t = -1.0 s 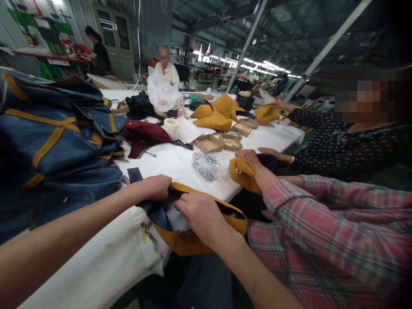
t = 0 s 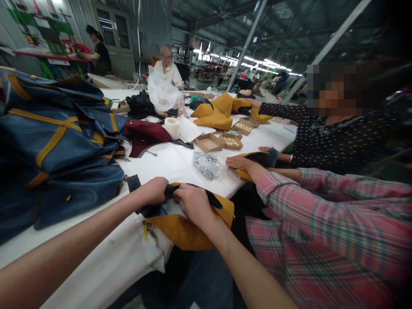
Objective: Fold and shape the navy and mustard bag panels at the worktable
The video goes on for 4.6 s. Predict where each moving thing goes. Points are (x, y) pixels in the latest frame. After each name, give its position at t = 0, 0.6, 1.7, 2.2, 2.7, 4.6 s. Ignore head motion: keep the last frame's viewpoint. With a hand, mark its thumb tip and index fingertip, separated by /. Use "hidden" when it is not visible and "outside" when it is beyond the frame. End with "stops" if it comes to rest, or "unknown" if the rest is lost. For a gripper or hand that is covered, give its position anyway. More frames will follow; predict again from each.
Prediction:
navy and mustard bag panel: (185, 216) (182, 214) (186, 204) (184, 212) (179, 224) (200, 269)
right hand: (177, 196)/(173, 199) (169, 200)/(166, 197) (172, 189)/(172, 187) (172, 198)/(168, 192) (173, 206)/(167, 199) (219, 255)/(205, 248)

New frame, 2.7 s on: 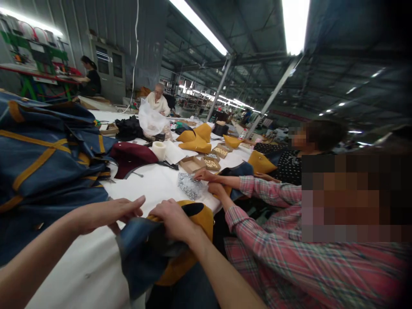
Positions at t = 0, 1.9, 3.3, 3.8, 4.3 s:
navy and mustard bag panel: (164, 245) (184, 281) (166, 246) stops
left hand: (147, 200)/(146, 217) (163, 287)/(175, 270) (132, 197)/(140, 198) (131, 198)/(135, 199) (128, 199)/(134, 198)
right hand: (159, 226)/(153, 219) (201, 265)/(189, 259) (147, 208)/(147, 207) (143, 222)/(149, 207) (152, 221)/(152, 224)

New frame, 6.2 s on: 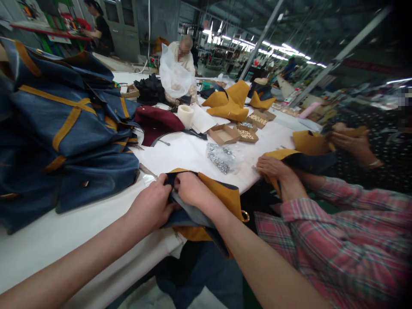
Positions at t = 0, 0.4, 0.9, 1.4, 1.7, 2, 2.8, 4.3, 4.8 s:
navy and mustard bag panel: (201, 210) (198, 211) (200, 209) (199, 210) (198, 210) (199, 206) (196, 212) (182, 211) (186, 220)
left hand: (176, 204)/(172, 194) (168, 198)/(168, 192) (166, 189)/(166, 190) (170, 185)/(171, 186) (163, 187)/(169, 188) (167, 187)/(172, 189) (167, 186)/(166, 192) unknown
right hand: (178, 188)/(174, 190) (178, 192)/(177, 193) (181, 194)/(179, 196) (181, 191)/(180, 194) (180, 190)/(180, 193) (179, 190)/(180, 193) (177, 194)/(174, 194) (164, 203)/(166, 193) (173, 207)/(171, 205)

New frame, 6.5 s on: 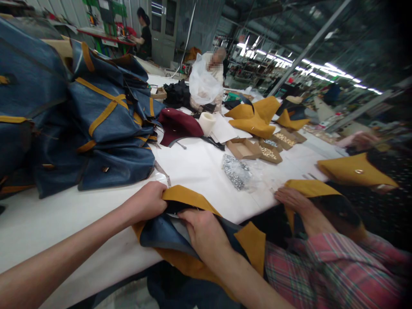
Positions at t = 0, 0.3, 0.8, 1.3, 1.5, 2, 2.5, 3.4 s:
left hand: (162, 204)/(165, 205) (161, 204)/(165, 204) (165, 204)/(167, 206) (171, 209)/(169, 208) (165, 208)/(171, 205) (164, 207)/(168, 202) (168, 210)/(169, 209) (164, 210)/(170, 206)
right hand: (188, 220)/(175, 219) (193, 233)/(170, 221) (201, 231)/(173, 217) (182, 219)/(173, 221) (182, 218)/(172, 218) (181, 217)/(173, 218) (180, 219)/(169, 218) (176, 217)/(166, 219)

